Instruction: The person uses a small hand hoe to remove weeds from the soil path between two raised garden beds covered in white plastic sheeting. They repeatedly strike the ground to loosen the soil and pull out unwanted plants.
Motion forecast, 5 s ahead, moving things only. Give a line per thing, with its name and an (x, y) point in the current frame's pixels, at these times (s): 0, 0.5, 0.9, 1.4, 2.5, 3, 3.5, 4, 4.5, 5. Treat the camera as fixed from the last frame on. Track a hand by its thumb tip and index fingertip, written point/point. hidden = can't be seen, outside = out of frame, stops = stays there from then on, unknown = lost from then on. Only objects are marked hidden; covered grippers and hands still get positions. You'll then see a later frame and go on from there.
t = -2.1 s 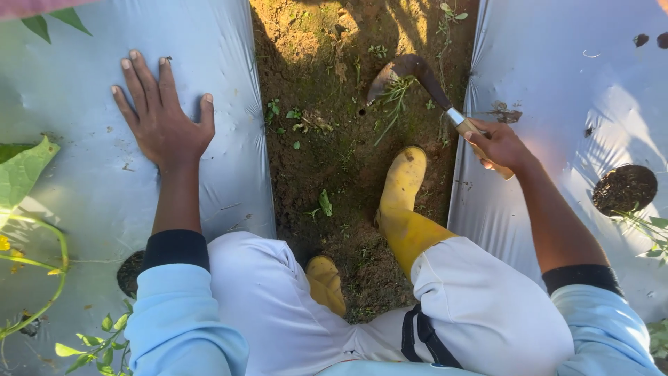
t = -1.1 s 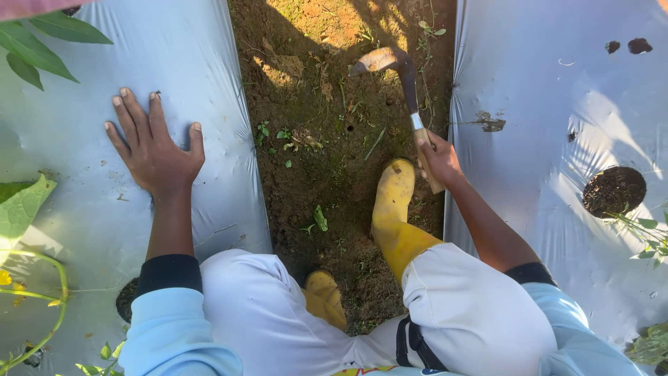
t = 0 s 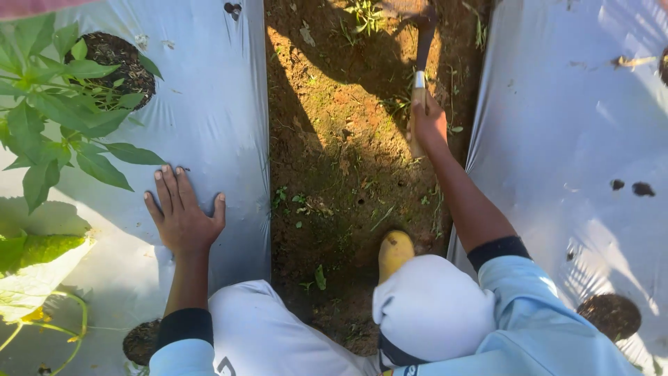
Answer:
small curved hand hoe with wooden handle: (421, 69) (416, 42) (410, 46) (407, 54) (396, 87) (430, 96) outside outside outside outside
left hand: (221, 192)/(181, 168) (224, 192)/(179, 170) (220, 208)/(179, 167) (221, 212)/(181, 170) (231, 200)/(178, 166) (223, 156)/(174, 132) (224, 35)/outside outside outside outside
right hand: (419, 101)/(426, 92) (411, 73)/(419, 67) (402, 82)/(410, 74) (405, 91)/(409, 87) (402, 118)/(404, 107) (434, 125)/(440, 119) (432, 24)/(442, 23) outside outside outside

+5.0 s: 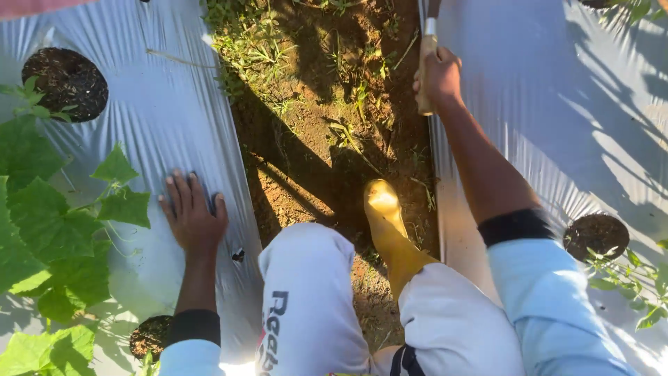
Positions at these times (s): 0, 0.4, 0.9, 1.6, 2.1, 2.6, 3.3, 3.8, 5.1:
small curved hand hoe with wooden handle: (431, 26) (401, 18) (397, 38) (399, 55) (395, 25) (388, 16) (366, 2) (360, 28) outside
left hand: (217, 193)/(192, 174) (208, 181)/(178, 161) stops
right hand: (430, 56)/(428, 63) (401, 30)/(404, 33) (397, 59)/(404, 54) (397, 77)/(403, 75) (395, 44)/(398, 39) (387, 34)/(391, 30) (368, 23)/(378, 15) (364, 49)/(370, 43) (370, 1)/outside

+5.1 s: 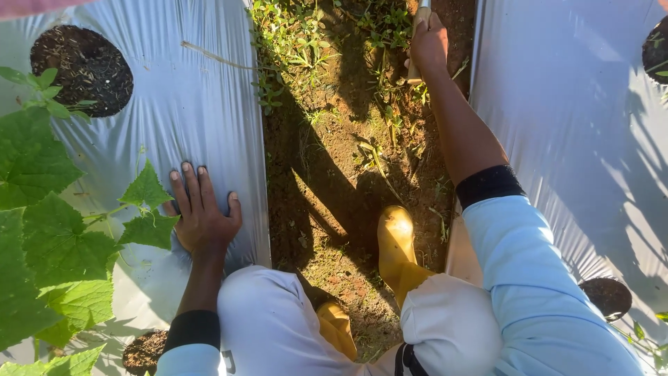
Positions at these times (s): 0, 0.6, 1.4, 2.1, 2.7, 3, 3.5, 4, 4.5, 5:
small curved hand hoe with wooden handle: (424, 13) (426, 50) (423, 33) (439, 81) (433, 93) (437, 65) (440, 79) (416, 47) (392, 51) (374, 58)
right hand: (424, 20)/(437, 13) (427, 72)/(432, 60) (425, 51)/(434, 42) (444, 105)/(449, 92) (441, 119)/(442, 102) (439, 85)/(442, 73) (441, 103)/(444, 89) (418, 70)/(423, 57) (399, 75)/(399, 62) (381, 88)/(386, 72)

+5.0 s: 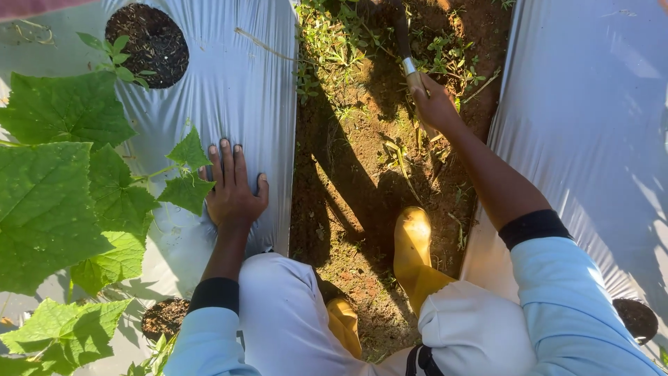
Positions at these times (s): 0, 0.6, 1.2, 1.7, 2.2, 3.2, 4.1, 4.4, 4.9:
small curved hand hoe with wooden handle: (407, 62) (408, 82) (400, 89) (407, 103) (424, 136) (471, 115) (474, 141) (451, 166) (459, 162)
right hand: (411, 91)/(417, 76) (416, 112)/(419, 95) (405, 120)/(410, 104) (413, 135)/(417, 119) (441, 166)/(444, 149) (468, 145)/(475, 134) (473, 168)/(474, 161) (453, 194)/(454, 181) (459, 187)/(462, 178)

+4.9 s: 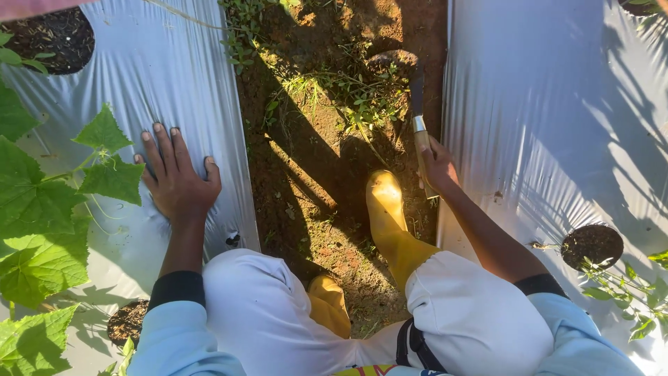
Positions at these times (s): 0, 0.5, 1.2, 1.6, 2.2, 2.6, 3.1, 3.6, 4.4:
small curved hand hoe with wooden handle: (417, 116) (412, 99) (398, 37) (372, 55) (335, 8) outside (307, 23) (308, 43) (295, 49)
right hand: (421, 141)/(423, 133) (418, 129)/(422, 120) (398, 61)/(402, 57) (385, 82)/(387, 70) (340, 34)/(348, 20) (296, 5)/outside (319, 52)/(322, 36) (318, 70)/(317, 61) (306, 78)/(308, 68)

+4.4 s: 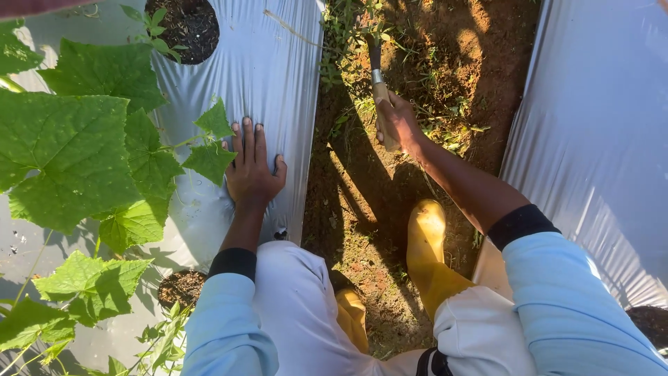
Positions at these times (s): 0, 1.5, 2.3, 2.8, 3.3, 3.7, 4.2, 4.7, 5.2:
small curved hand hoe with wooden handle: (376, 72) (391, 86) (382, 75) (404, 67) (422, 76) (408, 72) (403, 71) (405, 61) (414, 58)
right hand: (380, 100)/(382, 91) (395, 113)/(391, 103) (384, 104)/(384, 93) (404, 99)/(404, 88) (424, 107)/(425, 94) (412, 102)/(415, 91) (408, 100)/(409, 89) (406, 91)/(407, 79) (420, 86)/(422, 72)

